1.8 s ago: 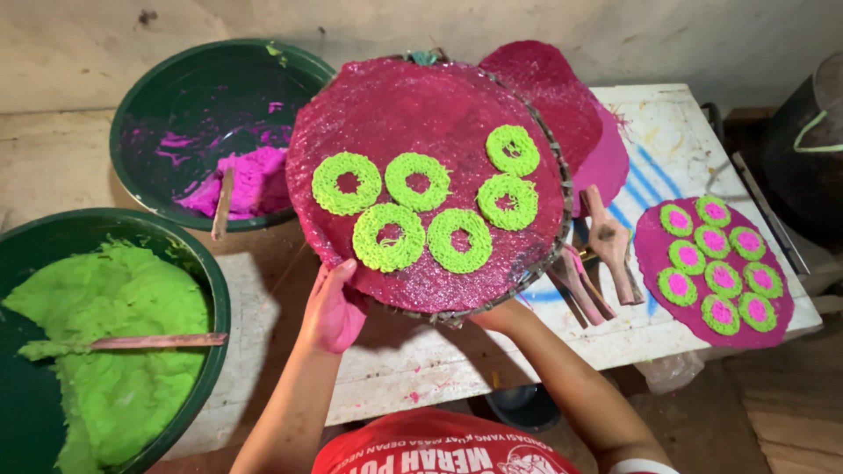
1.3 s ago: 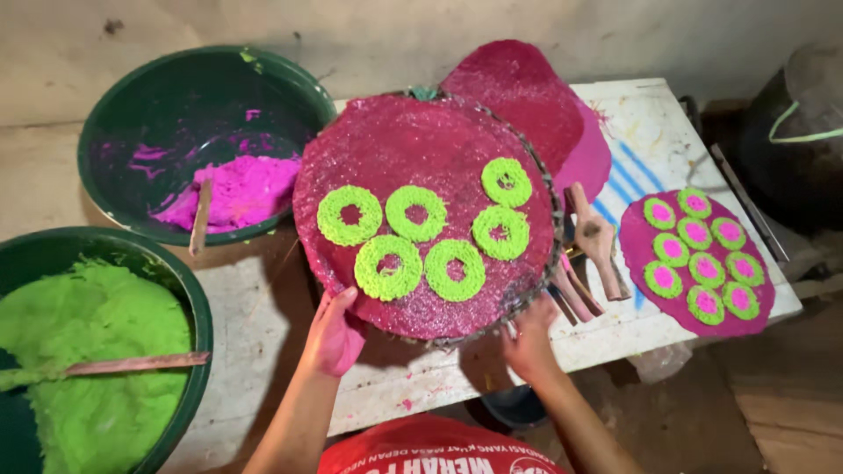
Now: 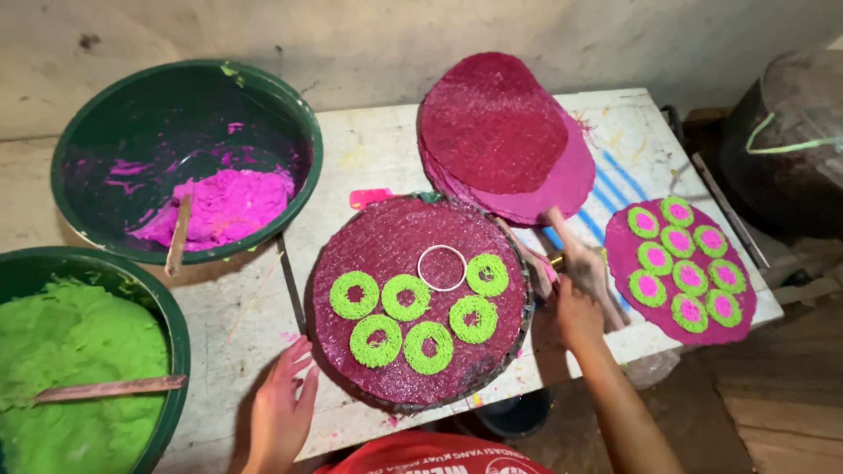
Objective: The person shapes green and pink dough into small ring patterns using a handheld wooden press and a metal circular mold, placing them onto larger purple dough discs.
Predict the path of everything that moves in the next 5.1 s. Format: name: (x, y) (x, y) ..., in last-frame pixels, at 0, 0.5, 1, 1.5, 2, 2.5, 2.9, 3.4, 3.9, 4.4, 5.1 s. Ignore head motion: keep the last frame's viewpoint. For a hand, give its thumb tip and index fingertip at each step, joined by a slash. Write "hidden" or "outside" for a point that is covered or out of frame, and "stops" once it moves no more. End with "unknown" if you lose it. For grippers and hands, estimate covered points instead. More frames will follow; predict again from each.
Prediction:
wooden press with green dough: (584, 266) (577, 282) outside outside outside outside outside outside outside outside outside
wooden spatula with green dough: (103, 390) (103, 390) (103, 390) (103, 390) (103, 390) (68, 411) (122, 408) outside outside outside outside
left hand: (315, 372)/(300, 341) (295, 389)/(293, 353) (213, 411)/(196, 365) outside outside outside outside outside outside outside outside
right hand: (553, 305)/(564, 278) (588, 305)/(603, 292) outside/(275, 428) outside outside (78, 423)/(74, 413) (98, 438)/(80, 427) outside outside outside outside

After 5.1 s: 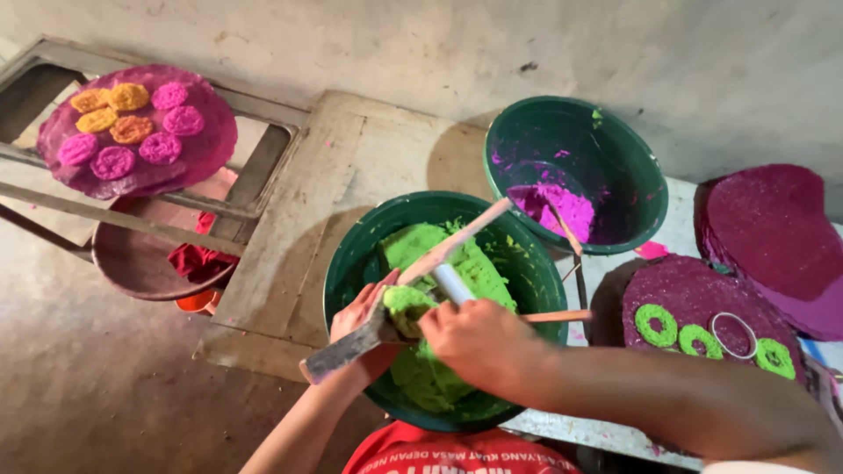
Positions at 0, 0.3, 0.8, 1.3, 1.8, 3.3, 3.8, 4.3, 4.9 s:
round tray with purple mat: (711, 332) (711, 332) (711, 332) (711, 332) (711, 332) (711, 332) (675, 349) (666, 342) (733, 348)
wooden press with green dough: (399, 305) (371, 296) (362, 308) (333, 281) (360, 256) (808, 418) outside outside outside
wooden spatula with green dough: (507, 319) (563, 275) (571, 292) (517, 283) (458, 289) (538, 321) stops
left hand: (395, 305)/(393, 263) (356, 276)/(378, 261) (362, 294)/(372, 261) (354, 272)/(333, 240) (375, 269)/(338, 211) (809, 457)/(808, 422) (675, 270)/(664, 264) (615, 361)/(598, 346) (705, 306)/(700, 279)
right hand: (450, 328)/(446, 312) (510, 303)/(492, 285) (505, 322)/(486, 302) (499, 302)/(474, 274) (463, 317)/(445, 286) outside outside/(837, 429) outside outside/(833, 422)

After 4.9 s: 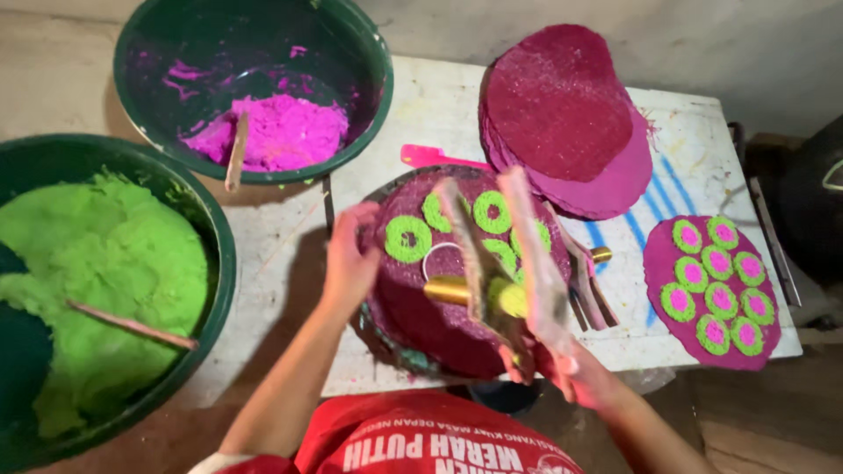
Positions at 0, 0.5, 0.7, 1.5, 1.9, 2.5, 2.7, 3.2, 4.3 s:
white ring mold: (445, 265) (445, 265) (445, 265) (445, 265) (445, 265) (452, 267) (454, 315) (435, 315) (435, 315)
wooden press with green dough: (511, 290) (483, 287) (478, 261) (465, 241) (470, 252) (618, 288) (637, 304) (532, 296) (455, 281)
left hand: (392, 243)/(388, 212) (383, 192)/(440, 183) (367, 178)/(394, 187) (366, 161)/(386, 174) (379, 180)/(401, 185) (451, 306)/(451, 226) (446, 350)/(445, 264) (429, 296)/(434, 238) (337, 224)/(357, 244)
right hand: (580, 361)/(508, 341) (539, 316)/(494, 342) (523, 277)/(520, 326) (493, 255)/(499, 281) (508, 270)/(513, 304) (675, 340)/(590, 328) (689, 362)/(599, 336) (588, 336)/(538, 352) (481, 291)/(492, 296)

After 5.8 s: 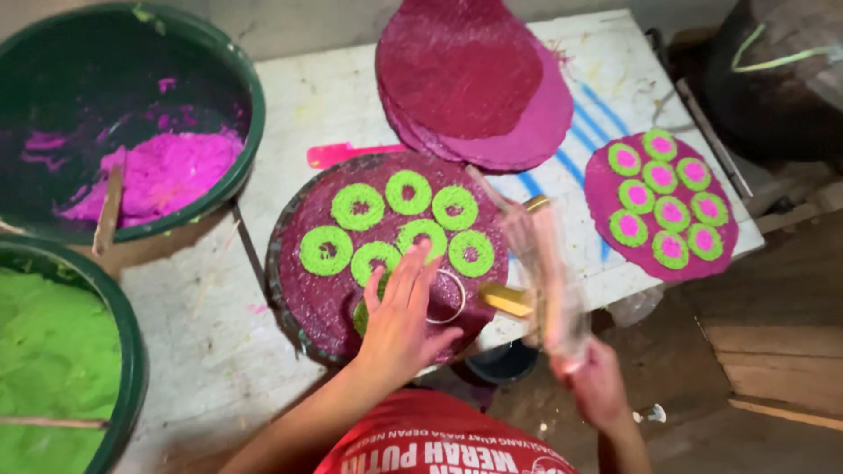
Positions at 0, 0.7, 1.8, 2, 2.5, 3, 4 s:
white ring mold: (437, 296) (458, 317) stops
wooden press with green dough: (543, 276) hidden outside outside outside outside outside
wooden spatula with green dough: (50, 423) (50, 423) (43, 411) (49, 414) outside outside outside
left hand: (460, 340)/(438, 264) outside/(275, 451) outside outside outside outside outside
right hand: (557, 342)/(552, 343) outside (69, 424)/(68, 391) (75, 417)/(81, 407) outside outside outside

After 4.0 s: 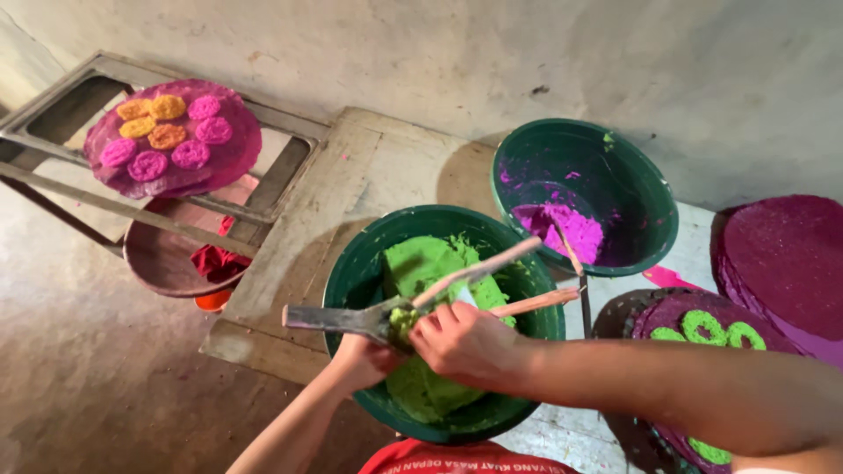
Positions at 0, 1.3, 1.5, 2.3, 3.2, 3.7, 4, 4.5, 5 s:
wooden press with green dough: (395, 320) (396, 292) (361, 275) (339, 223) outside outside outside outside outside
wooden spatula with green dough: (498, 311) (533, 306) (479, 295) (448, 330) (488, 345) stops
left hand: (418, 333)/(418, 304) (407, 296)/(400, 258) (384, 276)/(365, 238) (367, 241)/(360, 220) outside outside outside outside (754, 366)/(777, 372)
right hand: (438, 335)/(438, 320) (466, 317)/(463, 308) (481, 313)/(462, 285) (466, 351)/(453, 307) outside outside outside outside outside

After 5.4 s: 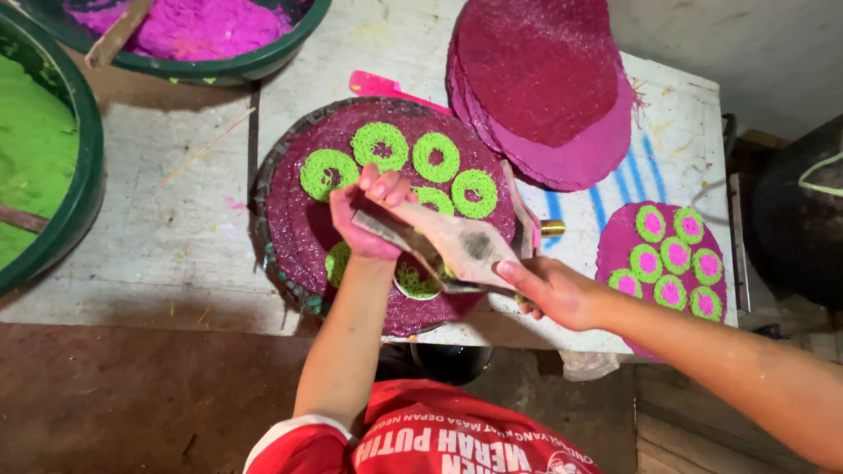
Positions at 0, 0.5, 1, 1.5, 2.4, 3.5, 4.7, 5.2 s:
white ring mold: (420, 274) (420, 274) (420, 274) (425, 273) (198, 279) stops
wooden press with green dough: (461, 250) (441, 245) (523, 211) (606, 182) (575, 211) stops
wooden press with pink dough: (526, 228) (526, 228) (526, 228) (526, 228) (546, 248) outside outside outside
wooden spatula with pink dough: (119, 33) (119, 33) (119, 33) (119, 33) (119, 33) (119, 33) outside outside
left hand: (347, 182)/(364, 189) (316, 175)/(338, 184) (411, 196)/(415, 182) (441, 305)/(409, 234) (386, 293)/(372, 236) outside outside outside
right hand: (501, 263)/(506, 295) (479, 263)/(487, 294) (567, 241)/(554, 256) (586, 221)/(617, 224) (551, 312)/(560, 273) (79, 337)/(105, 290) outside outside

